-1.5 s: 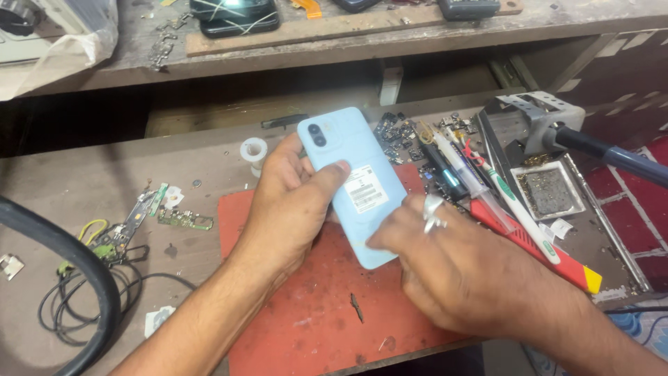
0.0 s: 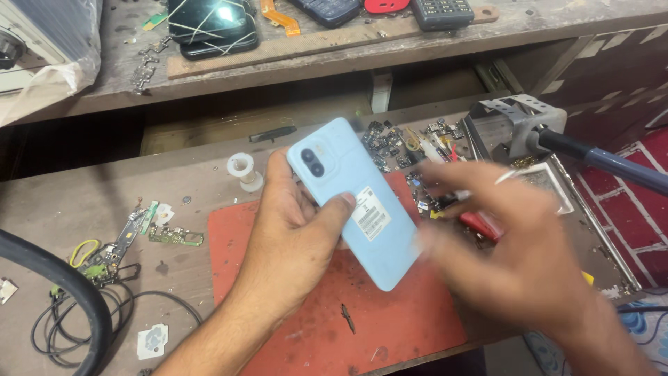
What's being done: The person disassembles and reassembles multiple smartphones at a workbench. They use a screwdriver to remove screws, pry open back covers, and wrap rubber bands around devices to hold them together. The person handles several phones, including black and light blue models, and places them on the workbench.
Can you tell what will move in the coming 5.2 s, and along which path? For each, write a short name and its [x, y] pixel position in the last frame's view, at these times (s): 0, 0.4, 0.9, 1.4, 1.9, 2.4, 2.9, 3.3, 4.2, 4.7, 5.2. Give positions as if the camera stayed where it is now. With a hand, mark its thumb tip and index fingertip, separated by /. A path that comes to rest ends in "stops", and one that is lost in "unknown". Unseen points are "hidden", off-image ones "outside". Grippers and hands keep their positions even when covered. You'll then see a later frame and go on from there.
smartphone body: [357, 204] [376, 181] [374, 195] [373, 196] [370, 197] [372, 198] [371, 200] [372, 202] [381, 184] [395, 212] [375, 206]
light blue phone back cover: [357, 204] [382, 169] hidden hidden hidden hidden hidden hidden hidden hidden hidden
left hand: [347, 193]/[329, 153] [330, 181]/[311, 117] [316, 182]/[313, 134] [317, 186]/[313, 135] [318, 192]/[311, 138] [316, 193]/[312, 138] [316, 192]/[313, 142] [316, 187]/[316, 143] [370, 245]/[308, 148] [382, 263]/[356, 141] [386, 251]/[351, 177]
right hand: [427, 235]/[434, 165] [402, 219]/[395, 186] [416, 196]/[385, 189] [414, 199]/[385, 186] [412, 204]/[387, 187] [407, 215]/[391, 164] [403, 220]/[388, 167] [399, 225]/[386, 168] [407, 201]/[398, 151] [416, 220]/[403, 177] [419, 236]/[421, 159]

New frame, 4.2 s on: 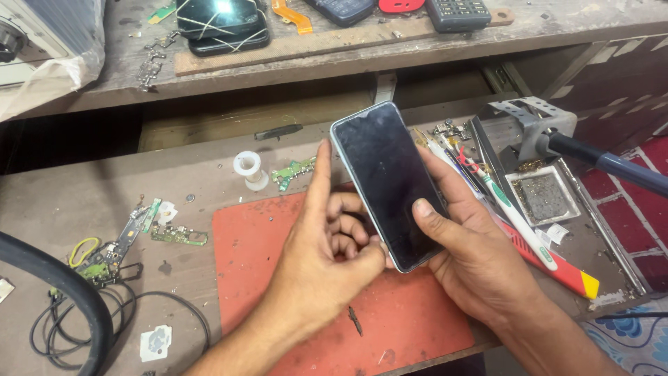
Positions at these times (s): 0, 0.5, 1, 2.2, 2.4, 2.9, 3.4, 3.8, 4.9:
smartphone body: [390, 186] [405, 215] [385, 209] [387, 222] [388, 224] [392, 229] [404, 262] [396, 226] [352, 214]
left hand: [379, 248]/[316, 148] [392, 267]/[372, 144] [397, 256]/[362, 179] [401, 264]/[360, 175] [403, 269]/[363, 179] [405, 276]/[378, 177] [392, 310]/[391, 216] [386, 279]/[377, 167] [344, 189]/[295, 137]
right hand: [418, 205]/[408, 152] [426, 225]/[413, 179] [430, 241]/[433, 162] [447, 225]/[438, 196] [452, 223]/[439, 201] [466, 225]/[455, 213] [468, 250]/[431, 205] [475, 220]/[458, 194] [427, 278]/[432, 265]

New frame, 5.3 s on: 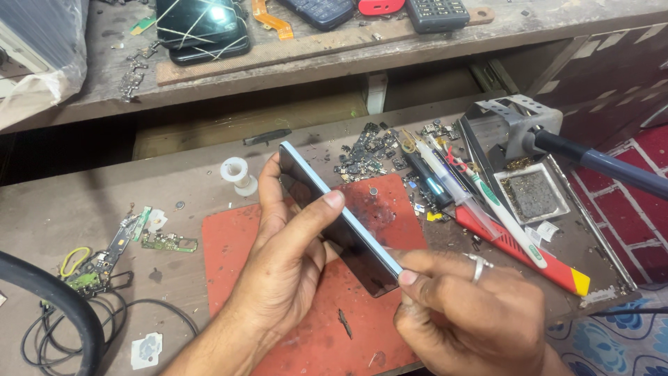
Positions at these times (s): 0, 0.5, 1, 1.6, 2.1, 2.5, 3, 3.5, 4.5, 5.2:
smartphone body: [338, 222] [333, 212] [331, 213] [332, 215] [335, 221] [309, 203] [315, 210] [318, 218] [326, 217] [214, 182]
light blue phone back cover: [344, 212] [341, 206] [344, 199] [344, 198] [342, 217] [307, 196] [322, 196] [322, 194] [429, 124] [344, 170]
left hand: [331, 198]/[292, 147] [336, 205]/[286, 140] [340, 223]/[303, 130] [337, 247]/[300, 127] [357, 238]/[290, 136] [325, 213]/[241, 130] [340, 225]/[248, 126] [331, 228]/[252, 122] [317, 223]/[296, 127] [179, 158]/[192, 109]
right hand: [404, 290]/[413, 279] [407, 284]/[413, 272] [392, 272]/[372, 151] [372, 214]/[317, 124] [355, 168]/[333, 132] [388, 274]/[354, 214] [407, 250]/[374, 207] [421, 241]/[380, 213] [506, 140]/[497, 107] [404, 149]/[399, 118]

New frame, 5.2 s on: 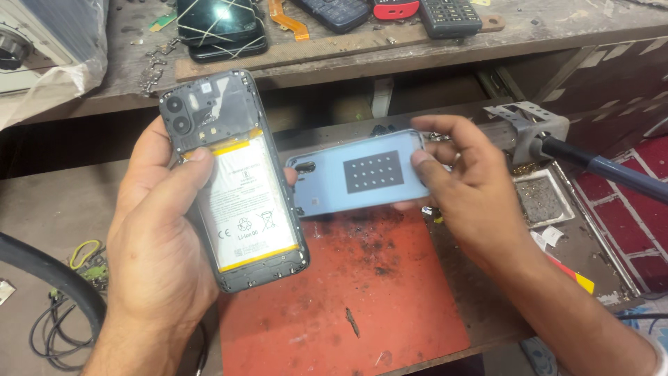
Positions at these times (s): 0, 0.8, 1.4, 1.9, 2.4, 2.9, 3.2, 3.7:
smartphone body: [235, 180] [298, 205] [356, 226] [356, 243] [356, 244] [355, 241] [355, 240] [361, 235]
light blue phone back cover: [360, 172] [343, 172] stops
black and blue screwdriver: [442, 182] [442, 182] [442, 182] [442, 182] [442, 182] [442, 182] [429, 186] [465, 185]
left hand: [203, 155]/[216, 108] [278, 191]/[268, 142] [312, 229]/[314, 174] [324, 286]/[300, 214] [327, 280]/[307, 216] [321, 277]/[306, 226] [321, 277]/[304, 225] [357, 252]/[363, 203]
right hand: [419, 153]/[414, 122] [379, 202]/[367, 180] [387, 278]/[386, 196] [393, 275]/[389, 194] [459, 182]/[458, 168] [444, 189]/[466, 186] [443, 199]/[466, 199] [493, 180]/[490, 163]

